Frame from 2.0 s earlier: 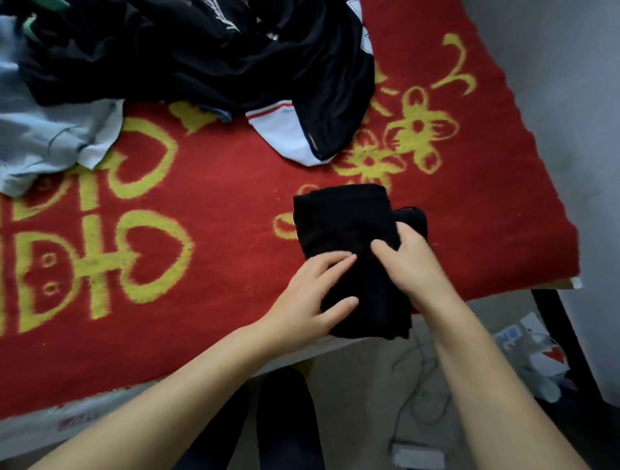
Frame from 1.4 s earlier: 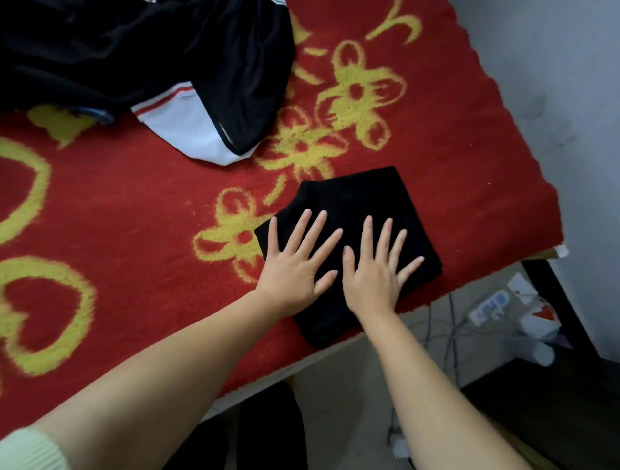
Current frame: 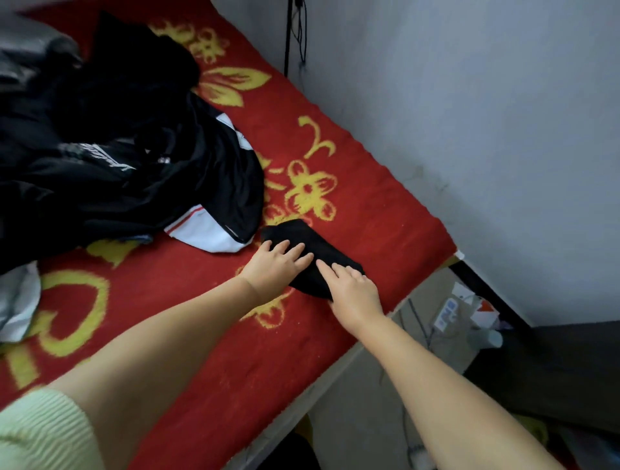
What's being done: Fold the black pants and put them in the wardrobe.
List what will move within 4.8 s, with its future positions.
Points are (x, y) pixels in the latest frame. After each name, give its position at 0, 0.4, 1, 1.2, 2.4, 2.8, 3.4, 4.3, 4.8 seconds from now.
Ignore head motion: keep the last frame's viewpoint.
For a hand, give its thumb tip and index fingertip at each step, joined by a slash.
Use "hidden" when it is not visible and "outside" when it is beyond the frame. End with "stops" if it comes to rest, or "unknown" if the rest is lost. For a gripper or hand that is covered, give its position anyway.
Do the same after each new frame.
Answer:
folded black pants: (312, 258) (163, 263) hidden hidden hidden hidden outside hidden hidden
left hand: (286, 271)/(312, 247) (131, 320)/(152, 265) unknown
right hand: (330, 292)/(321, 256) (229, 278)/(173, 247) unknown

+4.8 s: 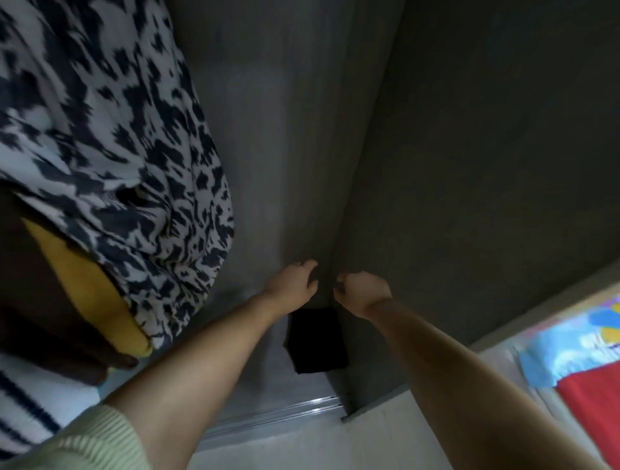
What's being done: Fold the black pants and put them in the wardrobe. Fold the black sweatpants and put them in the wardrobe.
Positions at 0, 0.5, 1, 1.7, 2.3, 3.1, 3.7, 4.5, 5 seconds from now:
left hand: (316, 278)/(316, 259) (360, 325)/(358, 312) outside/(522, 469) outside outside outside outside outside unknown
right hand: (335, 284)/(339, 280) (378, 340)/(384, 339) outside outside outside outside outside unknown

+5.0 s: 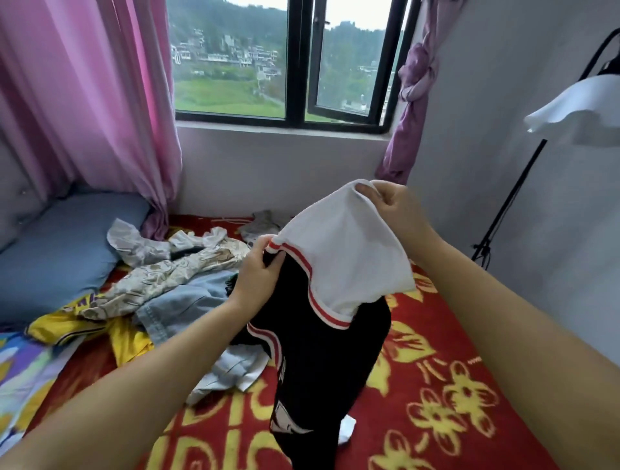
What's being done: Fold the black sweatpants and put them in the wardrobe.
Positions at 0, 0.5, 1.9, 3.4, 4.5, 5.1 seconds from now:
black jersey with white sleeves: (325, 334) (330, 325) (317, 319) (304, 309) (269, 270) (278, 312)
left hand: (282, 252)/(283, 243) (300, 239)/(303, 248) (270, 275)/(268, 272) (295, 234)/(299, 193) (310, 146)/(297, 156) (285, 187)/(279, 199)
right hand: (357, 184)/(374, 213) (411, 207)/(407, 223) (346, 194)/(337, 197) (310, 224)/(289, 221) (310, 271)/(321, 248) (408, 281)/(410, 288)

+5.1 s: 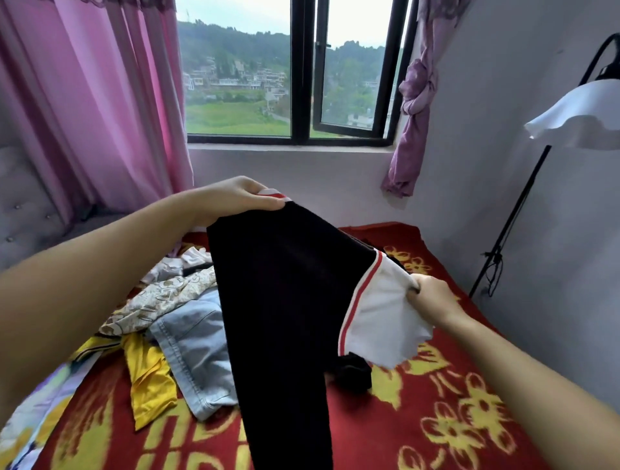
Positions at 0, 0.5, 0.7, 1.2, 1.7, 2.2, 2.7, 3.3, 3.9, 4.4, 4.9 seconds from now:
black jersey with white sleeves: (286, 325) (398, 302) (434, 284) (346, 413) (300, 462) (298, 464) (301, 451) (301, 454) (313, 450) (357, 429) (354, 434)
left hand: (287, 204)/(283, 215) (380, 186)/(375, 193) (392, 199)/(384, 209) (255, 412)/(262, 419) outside outside outside outside (210, 467)/outside (326, 392)/(330, 399) (271, 450)/(309, 441)
right hand: (413, 292)/(415, 299) (562, 254)/(555, 263) (613, 257)/(596, 259) outside outside outside outside/(270, 465) outside outside outside/(368, 457) outside/(312, 465)

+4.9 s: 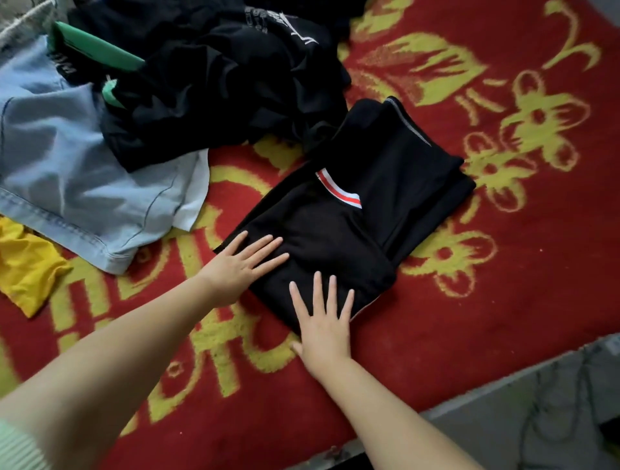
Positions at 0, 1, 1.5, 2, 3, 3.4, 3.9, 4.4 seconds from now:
black jersey with white sleeves: (347, 218) (330, 309) (328, 288) (329, 288) (332, 283) (302, 283) outside outside
left hand: (235, 273)/(284, 249) (273, 288)/(282, 298) (329, 274)/(325, 244) (291, 284)/(276, 251) (285, 330)/(316, 296) (239, 299)/(275, 250) outside unknown
right hand: (289, 331)/(296, 276) (396, 305)/(365, 284) (328, 287)/(329, 256) (377, 283)/(392, 251) (373, 329)/(347, 285) (355, 298)/(317, 270) outside outside

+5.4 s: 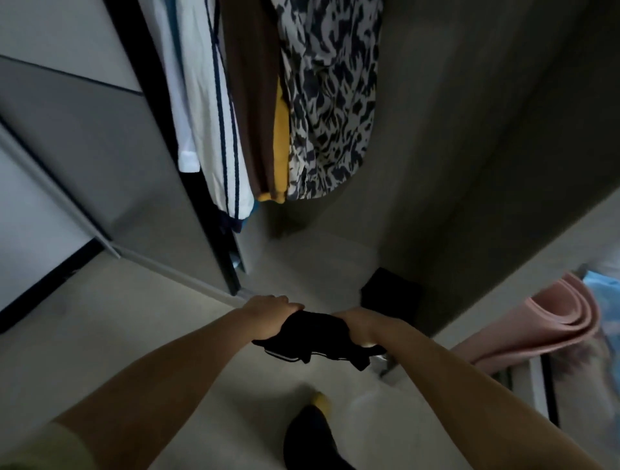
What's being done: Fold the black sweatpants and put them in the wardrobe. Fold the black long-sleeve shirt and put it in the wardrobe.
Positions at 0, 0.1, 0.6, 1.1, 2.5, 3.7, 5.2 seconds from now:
black jersey with white sleeves: (315, 336) (318, 292) (313, 246) (320, 251) (321, 260) (321, 260) hidden
left hand: (287, 320)/(303, 304) (290, 296)/(305, 283) (297, 259)/(308, 260) (320, 250)/(331, 247) (340, 267)/(343, 264) (393, 186)/(407, 186) unknown
right hand: (339, 331)/(328, 328) (339, 305)/(329, 299) (335, 270)/(327, 266) (344, 259)/(342, 252) (348, 275)/(351, 276) (404, 220)/(406, 232) unknown

